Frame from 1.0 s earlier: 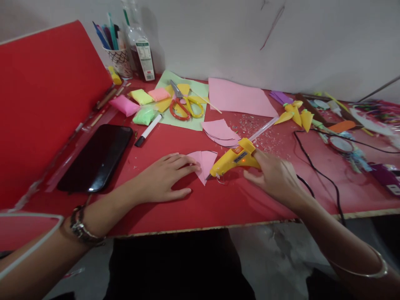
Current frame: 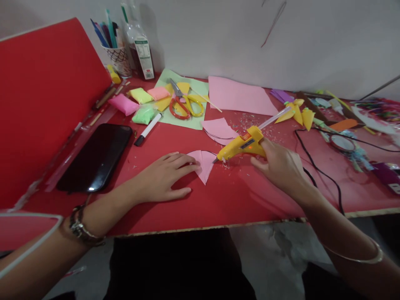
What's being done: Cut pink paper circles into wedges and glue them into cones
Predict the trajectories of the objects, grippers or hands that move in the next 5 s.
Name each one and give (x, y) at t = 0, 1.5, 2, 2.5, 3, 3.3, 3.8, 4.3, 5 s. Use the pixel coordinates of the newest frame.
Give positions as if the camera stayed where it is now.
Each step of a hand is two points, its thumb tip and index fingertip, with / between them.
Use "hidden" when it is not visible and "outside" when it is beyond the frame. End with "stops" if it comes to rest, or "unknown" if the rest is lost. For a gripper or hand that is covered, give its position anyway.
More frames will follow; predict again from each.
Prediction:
yellow hot glue gun: (244, 144) hidden (300, 136) stops
left hand: (191, 189)/(199, 170) (188, 187)/(199, 169) (189, 186)/(198, 169) (188, 186)/(196, 168) (185, 182)/(195, 166) (186, 174)/(190, 173) (187, 172)/(189, 174) (187, 174)/(195, 171) (187, 177)/(192, 177)

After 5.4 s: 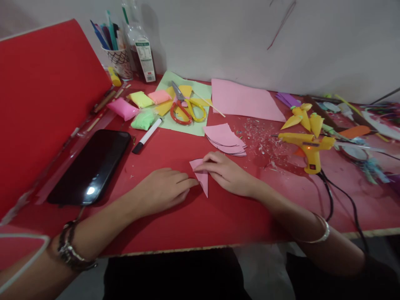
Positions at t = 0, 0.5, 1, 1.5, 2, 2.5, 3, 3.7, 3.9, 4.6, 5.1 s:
pink paper cone: (201, 175) (200, 173) (203, 175) (191, 200) (195, 195) (202, 186) (212, 182) (214, 179) (213, 176) (213, 182) (213, 178)
left hand: (187, 187)/(192, 187) (185, 183)/(192, 181) (195, 170)/(195, 157) (197, 178)/(199, 166) (183, 155)/(185, 156) (185, 155)/(188, 161) (197, 173)/(210, 169) (203, 172)/(188, 186) (198, 167)/(189, 189) (207, 180)/(186, 193) (203, 176)/(191, 193)
right hand: (209, 168)/(195, 173) (211, 169)/(199, 178) (199, 181)/(194, 153) (213, 164)/(208, 145) (194, 206)/(183, 187) (199, 190)/(190, 183) (207, 173)/(211, 181) (212, 172)/(211, 177) (214, 166)/(213, 173) (205, 175)/(210, 180) (214, 165)/(213, 174)

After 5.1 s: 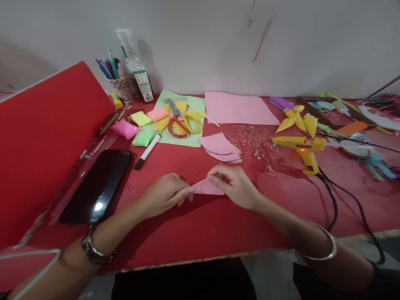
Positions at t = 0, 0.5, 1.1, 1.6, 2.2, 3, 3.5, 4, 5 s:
pink paper cone: (209, 187) (204, 193) (209, 182) (208, 174) (203, 180) (209, 168) (203, 176) (203, 168) (195, 181)
left hand: (197, 187)/(190, 203) (203, 197)/(185, 205) (192, 182)/(184, 202) (187, 178)/(186, 199) (200, 185)/(182, 201) (194, 181)/(185, 202) (198, 188)/(189, 204) (194, 181)/(197, 196) (192, 188)/(188, 189)
right hand: (209, 175)/(209, 184) (200, 191)/(201, 195) (215, 171)/(217, 180) (219, 167)/(216, 171) (206, 180)/(210, 184) (216, 164)/(221, 171) (211, 173)/(213, 173) (217, 170)/(207, 158) (208, 193)/(199, 188)

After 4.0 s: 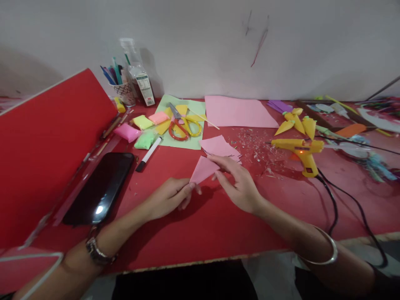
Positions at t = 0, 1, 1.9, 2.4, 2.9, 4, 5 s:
pink paper cone: (203, 170) (195, 183) (205, 186) (207, 179) (206, 182) (202, 184) (203, 184)
left hand: (194, 183)/(198, 198) (193, 190)/(189, 191) (196, 195)/(178, 204) (187, 172)/(178, 195) (188, 170)/(188, 187) (182, 171)/(197, 170) (185, 171)/(189, 185)
right hand: (217, 172)/(207, 160) (208, 195)/(199, 190) (204, 193)/(197, 190) (208, 186)/(202, 180) (202, 199)/(193, 182) (195, 212)/(182, 184) (198, 209)/(186, 190)

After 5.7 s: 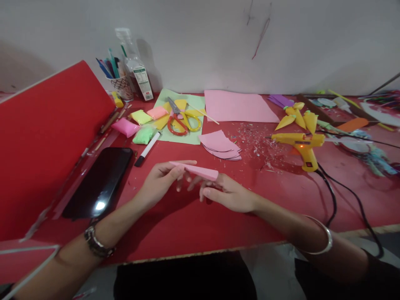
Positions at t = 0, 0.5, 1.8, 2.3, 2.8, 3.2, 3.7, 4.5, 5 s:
pink paper cone: (200, 172) (201, 169) (175, 149) (170, 146) (162, 145) (153, 141) (158, 139) (159, 143) (159, 143)
pink paper wedge: (219, 142) (219, 142) (219, 142) (219, 142) (219, 142) (217, 142) (217, 141) (197, 174) (201, 176)
left hand: (186, 166)/(187, 182) (186, 167)/(194, 165) (170, 159)/(167, 160) (160, 155)/(156, 141) (159, 155)/(155, 141) (155, 153)/(152, 144) (164, 156)/(162, 143) (178, 169)/(191, 171) (194, 187)/(195, 184)
right hand: (199, 193)/(187, 189) (202, 185)/(186, 177) (222, 156)/(211, 153) (230, 148)/(227, 144) (223, 159)/(218, 141) (222, 155)/(220, 144) (228, 146)/(224, 150) (220, 167)/(216, 170) (211, 175)/(203, 184)

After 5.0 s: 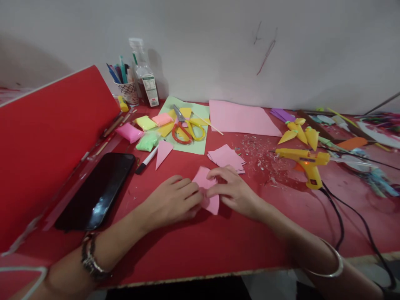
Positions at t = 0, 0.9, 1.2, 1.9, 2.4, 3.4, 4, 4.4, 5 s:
pink paper wedge: (207, 190) (205, 193) (203, 187) (200, 184) (200, 184) (202, 185) stops
left hand: (198, 201)/(199, 197) (197, 202)/(196, 202) (192, 201)/(197, 201) (193, 191)/(185, 198) (194, 189)/(180, 197) (190, 191)/(180, 197) (194, 202)/(193, 204) (197, 197)/(184, 205) (195, 198)/(175, 206)
right hand: (216, 188)/(207, 198) (205, 230)/(203, 209) (210, 196)/(207, 203) (211, 194)/(213, 198) (210, 191)/(216, 198) (220, 193)/(221, 197) (219, 200)/(221, 205) (220, 201)/(224, 208) (221, 199)/(224, 208)

